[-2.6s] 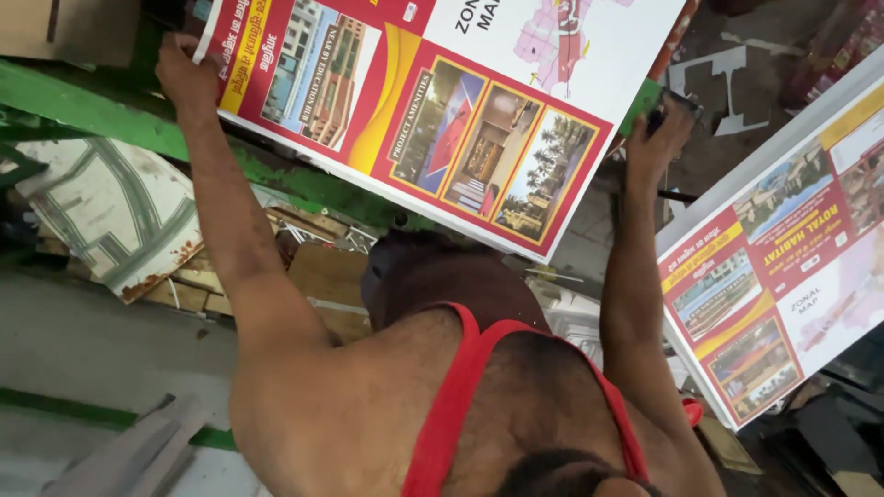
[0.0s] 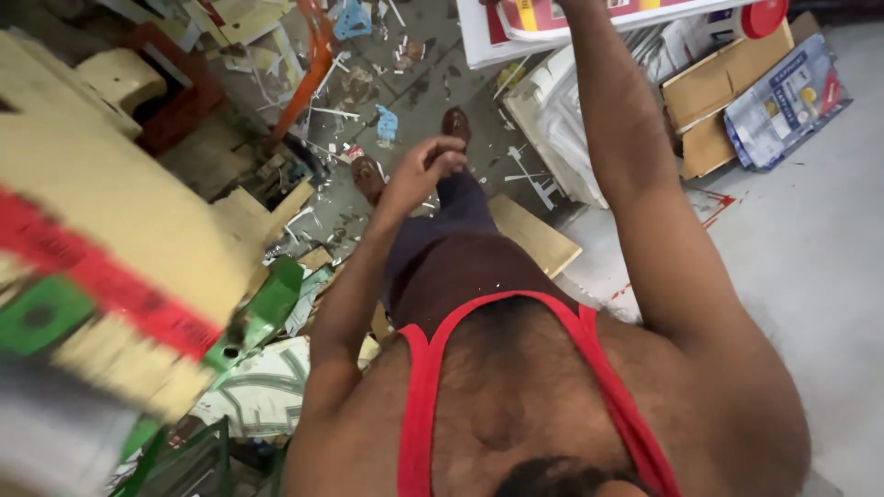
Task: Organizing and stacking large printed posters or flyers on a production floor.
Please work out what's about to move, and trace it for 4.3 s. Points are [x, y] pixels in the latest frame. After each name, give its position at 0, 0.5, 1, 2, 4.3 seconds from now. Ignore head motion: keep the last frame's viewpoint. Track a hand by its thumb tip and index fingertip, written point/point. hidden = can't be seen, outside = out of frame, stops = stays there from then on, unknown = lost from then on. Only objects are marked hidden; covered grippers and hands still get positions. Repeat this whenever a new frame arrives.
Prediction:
red and white printed poster: [608, 11] [631, 15] [642, 8] outside hidden
left hand: [452, 155]/[460, 145] [470, 58]/[478, 41] [459, 45]/[472, 39] [503, 3]/outside unknown
right hand: [484, 11]/[500, 18] [463, 23]/[472, 11] [462, 19]/[472, 5] unknown

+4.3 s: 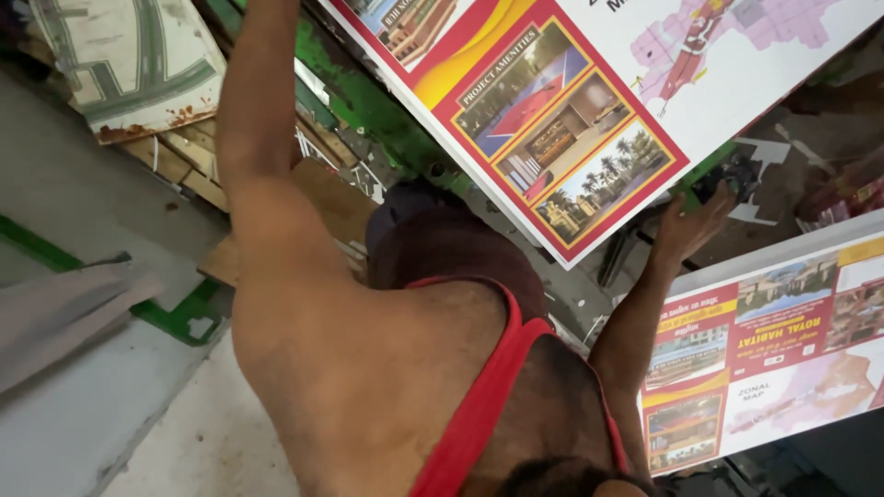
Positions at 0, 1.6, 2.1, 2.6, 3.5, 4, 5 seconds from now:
red and white printed poster: [780, 352] [706, 383] [743, 396] [806, 396] [754, 316] [652, 104] [590, 2]
right hand: [681, 197]/[716, 184] [652, 272]/[649, 280] unknown

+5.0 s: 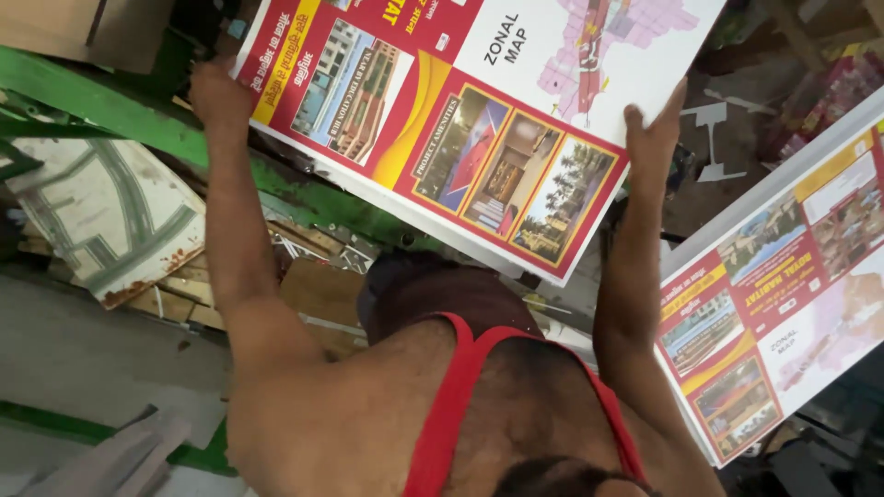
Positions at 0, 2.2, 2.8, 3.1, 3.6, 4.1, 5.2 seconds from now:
red and white printed poster: [490, 83] hidden hidden [853, 240] [853, 240] hidden hidden
red and white printed poster: [794, 297] [679, 373] [756, 373] [702, 300] [690, 296] [676, 264] [470, 82]
left hand: [241, 82]/[235, 63] [578, 293]/[583, 293] [658, 305]/[668, 290] [559, 271]/[570, 258] [565, 295]/[583, 268] [494, 248]/[516, 212] [239, 83]/[223, 50]
right hand: [632, 113]/[677, 77] [603, 280]/[604, 283] [741, 376]/[743, 370] [658, 416]/[677, 421] [637, 428]/[630, 426] [659, 373]/[670, 368] [622, 124]/[644, 89]

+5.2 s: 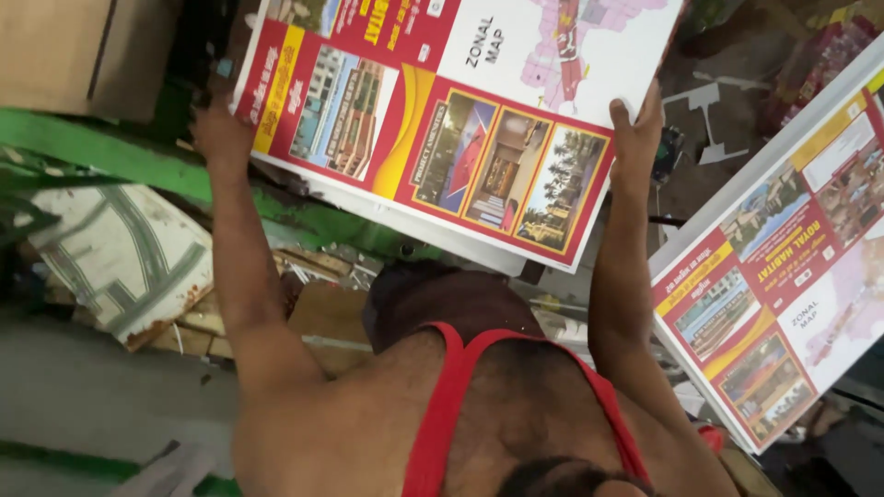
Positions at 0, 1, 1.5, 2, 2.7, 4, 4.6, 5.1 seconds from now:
red and white printed poster: [463, 83] [435, 96] [507, 119] [507, 119] [507, 119] [507, 119] hidden hidden
red and white printed poster: [794, 283] [794, 283] [794, 283] [765, 340] [836, 342] [826, 297] [879, 314] [618, 248]
left hand: [243, 113]/[226, 84] [323, 196]/[308, 172] [566, 354]/[581, 354] [548, 260]/[553, 260] [608, 258]/[610, 258] [592, 260]/[594, 238] [567, 216]/[590, 186] [249, 222]/[244, 184]
right hand: [615, 106]/[632, 68] [581, 184]/[609, 165] [619, 242]/[654, 228] [622, 265]/[630, 268] [632, 258]/[638, 252] [725, 397]/[750, 403] [687, 377]/[697, 368] [639, 257]/[659, 223]

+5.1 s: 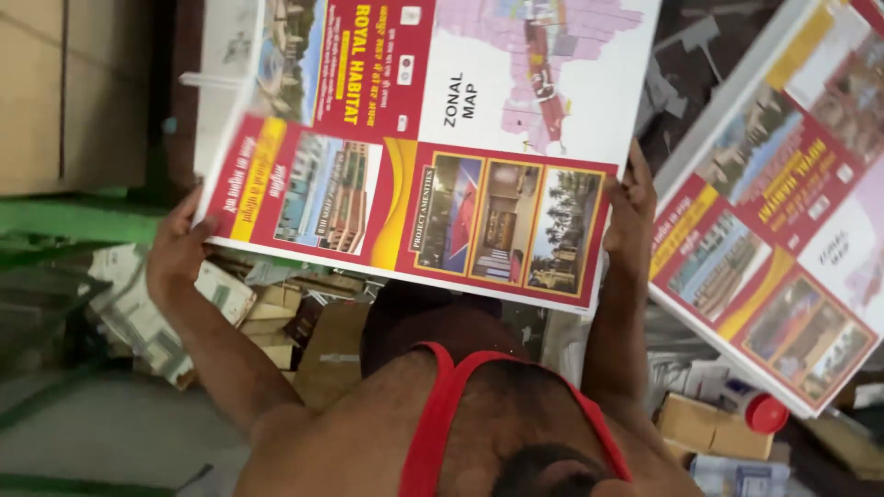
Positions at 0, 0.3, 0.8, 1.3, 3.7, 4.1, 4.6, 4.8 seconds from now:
red and white printed poster: [435, 117] [383, 94] [376, 94] [376, 76] hidden hidden [493, 95] [493, 95]
red and white printed poster: [801, 228] [801, 228] [801, 228] [801, 228] [743, 280] [771, 283] [849, 255] [730, 234]
left hand: [219, 218]/[210, 183] [198, 177]/[198, 148] [214, 162]/[206, 152] [213, 158]/[199, 134] [576, 236]/[580, 235] [602, 240]/[608, 237] [622, 219]/[626, 186] [569, 227]/[571, 179]
right hand: [605, 181]/[624, 141] [570, 135]/[580, 88] [561, 100]/[578, 41] [557, 94]/[571, 36] [608, 229]/[617, 229] [612, 227]/[622, 216] unknown

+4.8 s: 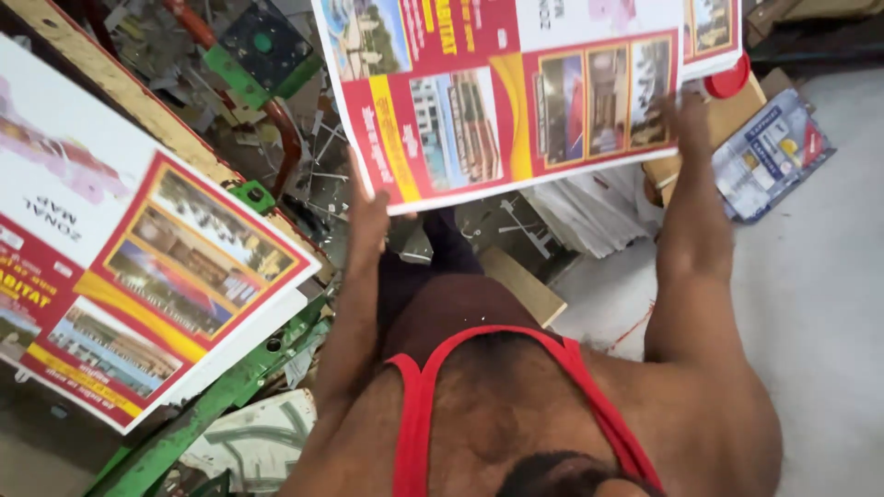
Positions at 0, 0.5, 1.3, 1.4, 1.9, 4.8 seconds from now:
red and white printed poster: [504, 69] [478, 85] [97, 316] [60, 322] [98, 293] [92, 377]
red and white printed poster: [711, 30] [711, 30] [711, 30] [711, 30] [711, 30] [574, 104]
left hand: [388, 186]/[349, 141] [346, 229]/[334, 193] [143, 427]/[124, 414] [129, 422]/[99, 405] [151, 388]/[119, 402] [444, 131]/[456, 127]
right hand: [666, 91]/[674, 89] [642, 152]/[642, 135] [309, 165]/[281, 107] [258, 163]/[218, 110] [248, 147]/[195, 100] [467, 124]/[451, 111]

